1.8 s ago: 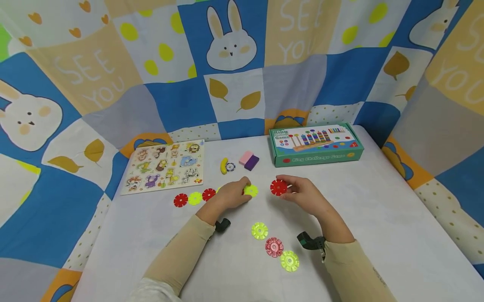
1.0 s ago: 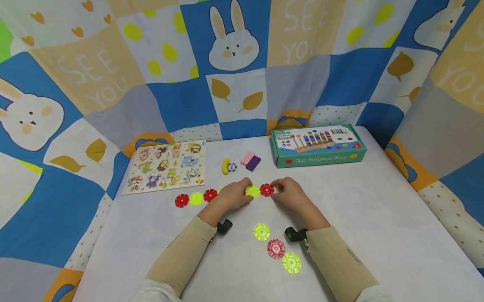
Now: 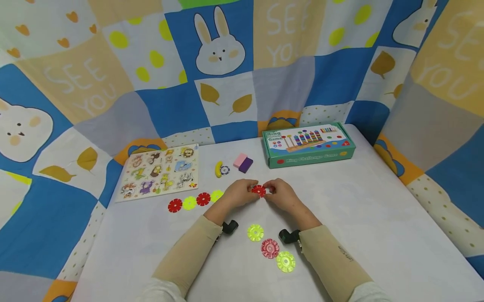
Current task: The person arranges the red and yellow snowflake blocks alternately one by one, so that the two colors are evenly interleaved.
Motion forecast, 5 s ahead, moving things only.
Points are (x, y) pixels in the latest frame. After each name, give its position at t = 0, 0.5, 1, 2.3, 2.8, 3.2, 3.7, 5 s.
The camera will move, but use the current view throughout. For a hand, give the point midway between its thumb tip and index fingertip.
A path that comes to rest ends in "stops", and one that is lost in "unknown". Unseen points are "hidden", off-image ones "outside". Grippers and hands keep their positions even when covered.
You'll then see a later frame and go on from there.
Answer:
yellow snowflake block: (256, 232) (256, 232) (255, 232) (272, 195) (275, 187) (269, 189) stops
left hand: (260, 190) (260, 192) (260, 192) (260, 192) (261, 192) (260, 192) (261, 192) (275, 188)
right hand: (266, 192) (267, 194) (259, 228) (273, 195) (277, 187) (278, 189) (275, 189) (278, 197)

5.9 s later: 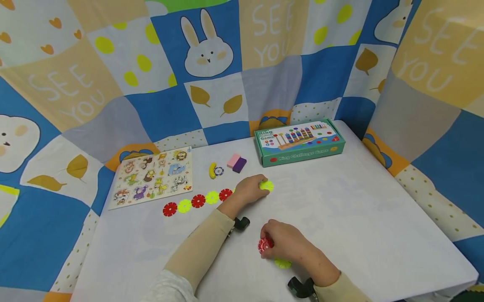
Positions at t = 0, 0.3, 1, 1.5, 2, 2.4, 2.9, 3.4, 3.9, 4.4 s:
red snowflake block: (265, 245) (263, 245) (283, 184) stops
yellow snowflake block: (283, 262) (283, 262) (283, 262) (283, 262) (283, 262) (283, 262) (283, 262) (282, 257) (281, 254) (297, 195)
left hand: (269, 186) (269, 186) (269, 187) (269, 187) (272, 185) (283, 183) stops
right hand: (264, 250) (260, 248) (283, 184) (283, 184) (282, 184) (289, 180) (292, 189) (280, 258) (280, 257) (301, 193)

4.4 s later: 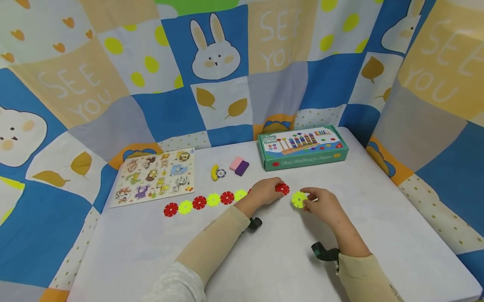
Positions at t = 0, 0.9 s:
yellow snowflake block: (299, 200) (294, 185)
right hand: (304, 198) (300, 187)

